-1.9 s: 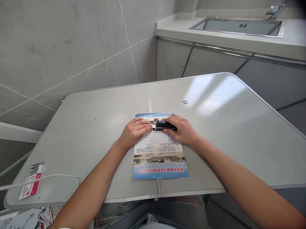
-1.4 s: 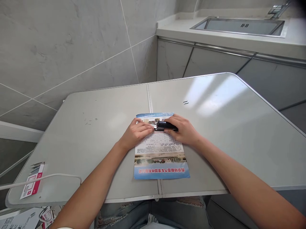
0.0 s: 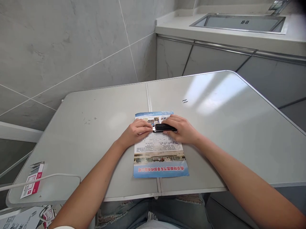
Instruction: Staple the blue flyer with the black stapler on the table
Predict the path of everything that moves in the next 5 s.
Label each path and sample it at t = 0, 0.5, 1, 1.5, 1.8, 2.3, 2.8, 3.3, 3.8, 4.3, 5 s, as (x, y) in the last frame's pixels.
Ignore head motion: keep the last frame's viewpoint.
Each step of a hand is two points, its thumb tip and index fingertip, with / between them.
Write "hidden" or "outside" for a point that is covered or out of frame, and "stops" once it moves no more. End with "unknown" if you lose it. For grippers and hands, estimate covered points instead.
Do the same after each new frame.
black stapler: (165, 128) (172, 125) (165, 131) (188, 107) (184, 115) (181, 120) (176, 123) (174, 124) (172, 125) (170, 126) (191, 119)
blue printed flyer: (160, 146) (160, 146) (160, 146) (160, 146) (160, 146) (153, 141) (154, 143) stops
left hand: (151, 132)/(154, 132) (150, 131)/(152, 131) (153, 133)/(151, 128) (154, 135)/(156, 124) (153, 133)/(154, 122) (155, 138)/(162, 130) (156, 141)/(164, 134) (157, 143)/(164, 135) (157, 143)/(164, 135) (157, 143)/(164, 135) (154, 139)/(161, 131)
right hand: (165, 131)/(161, 127) (171, 129)/(167, 124) (164, 133)/(162, 129) (186, 110)/(186, 105) (181, 117)/(178, 112) (177, 125)/(173, 122) (172, 128)/(169, 125) (168, 127)/(162, 124) (167, 127)/(162, 124) (167, 128)/(163, 127) (194, 121)/(192, 114)

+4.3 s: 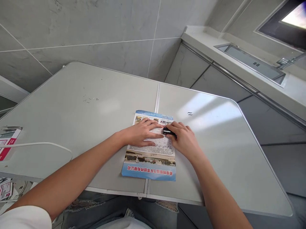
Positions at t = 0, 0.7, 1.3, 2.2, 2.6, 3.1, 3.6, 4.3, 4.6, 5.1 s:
black stapler: (169, 132) (191, 132) (155, 141) (186, 152) stops
blue printed flyer: (151, 146) (151, 146) (158, 148) (186, 156) stops
left hand: (155, 144)/(164, 139) (154, 140)/(162, 134) (127, 110)/(120, 110) (136, 127)/(134, 126) (135, 127)/(133, 125) (136, 127)/(133, 124) (136, 126)/(133, 124) (136, 126)/(134, 125) (136, 125)/(134, 125) (144, 122)/(147, 124)
right hand: (169, 133)/(165, 131) (196, 135)/(196, 128) (160, 147)/(157, 134) (210, 118)/(210, 126) (203, 120)/(205, 127) (204, 119)/(207, 126) (204, 120)/(206, 126) (203, 119)/(205, 127) (203, 120)/(205, 127) (211, 121)/(213, 132)

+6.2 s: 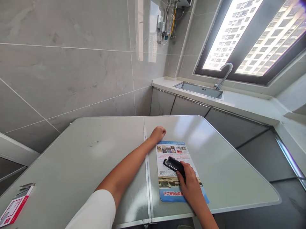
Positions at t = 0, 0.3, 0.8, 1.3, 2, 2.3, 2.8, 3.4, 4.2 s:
black stapler: (175, 166) (175, 167) (174, 165) (175, 166) (168, 178) (151, 190) (116, 184) (122, 178) (124, 172)
blue printed flyer: (178, 171) (178, 171) (178, 171) (178, 170) (166, 174) (149, 179) (117, 176) (124, 175) (124, 175)
left hand: (163, 133)/(165, 134) (131, 133)/(133, 134) (123, 134)/(124, 136) (160, 145)/(159, 144) (150, 152)/(151, 153) (137, 152)/(137, 156) (113, 150)/(114, 147) (112, 154)/(117, 150) (115, 152)/(118, 151)
right hand: (179, 171)/(179, 162) (179, 170)/(179, 161) (180, 171)/(178, 160) (181, 172)/(178, 162) (172, 179)/(168, 174) (158, 193)/(152, 186) (122, 192)/(116, 183) (127, 185)/(124, 179) (127, 185)/(125, 171)

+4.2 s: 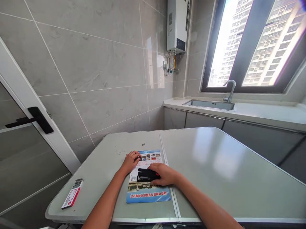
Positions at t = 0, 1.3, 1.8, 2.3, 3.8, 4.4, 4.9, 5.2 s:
black stapler: (148, 175) (148, 171) (149, 167) stops
left hand: (139, 159)/(141, 158) (140, 158)/(145, 160) (139, 167)/(146, 158) (143, 174)/(146, 163) (142, 174)/(140, 169) (142, 172)/(144, 160) (140, 156)/(144, 155) (141, 159)/(144, 158)
right hand: (152, 185)/(149, 173) (155, 173)/(153, 165) (152, 174)/(151, 166) (154, 173)/(152, 164) (160, 162)/(166, 167) (154, 169)/(152, 162) (155, 165)/(148, 165) (153, 167)/(146, 168)

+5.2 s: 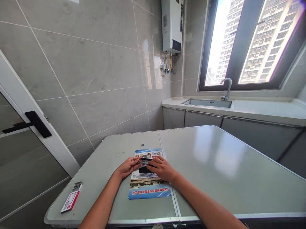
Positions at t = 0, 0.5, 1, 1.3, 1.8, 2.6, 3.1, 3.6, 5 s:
black stapler: (148, 166) (148, 165) (149, 158) (147, 155) (146, 153) (149, 155) (164, 163) (165, 164) (170, 171)
blue printed flyer: (149, 174) (149, 174) (149, 174) (149, 174) (147, 173) (165, 176) stops
left hand: (140, 160)/(143, 158) (139, 159)/(141, 159) (137, 158)/(138, 156) (135, 156)/(137, 155) (133, 156)/(136, 153) (136, 157)/(137, 156) (151, 160)/(151, 159) (155, 157)/(156, 158) (159, 163)/(161, 162)
right hand: (152, 167)/(145, 168) (154, 168)/(148, 164) (160, 164)/(162, 156) (160, 172)/(161, 159) (160, 168)/(159, 163) (180, 169)/(176, 168) (165, 172)/(163, 157) (171, 168)/(162, 166) (169, 162)/(166, 159)

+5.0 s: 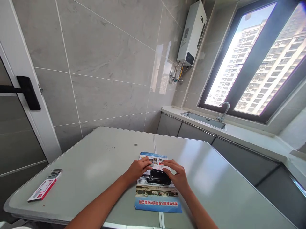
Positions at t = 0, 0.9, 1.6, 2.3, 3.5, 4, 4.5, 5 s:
black stapler: (159, 176) (157, 176) (157, 176) (157, 176) (158, 163) (155, 164) stops
small strip of staples: (136, 144) (136, 144) (136, 144) hidden (146, 160) hidden hidden hidden
left hand: (152, 166)/(153, 166) (149, 163)/(147, 171) (136, 146)/(135, 150) (133, 154)/(137, 153) (143, 157)/(144, 162) (146, 162)/(148, 160) (147, 166)/(148, 164) (148, 166)/(149, 165)
right hand: (163, 168)/(160, 163) (154, 169)/(149, 167) (184, 154)/(183, 155) (180, 154)/(177, 150) (160, 167)/(160, 163) (158, 169)/(157, 164) stops

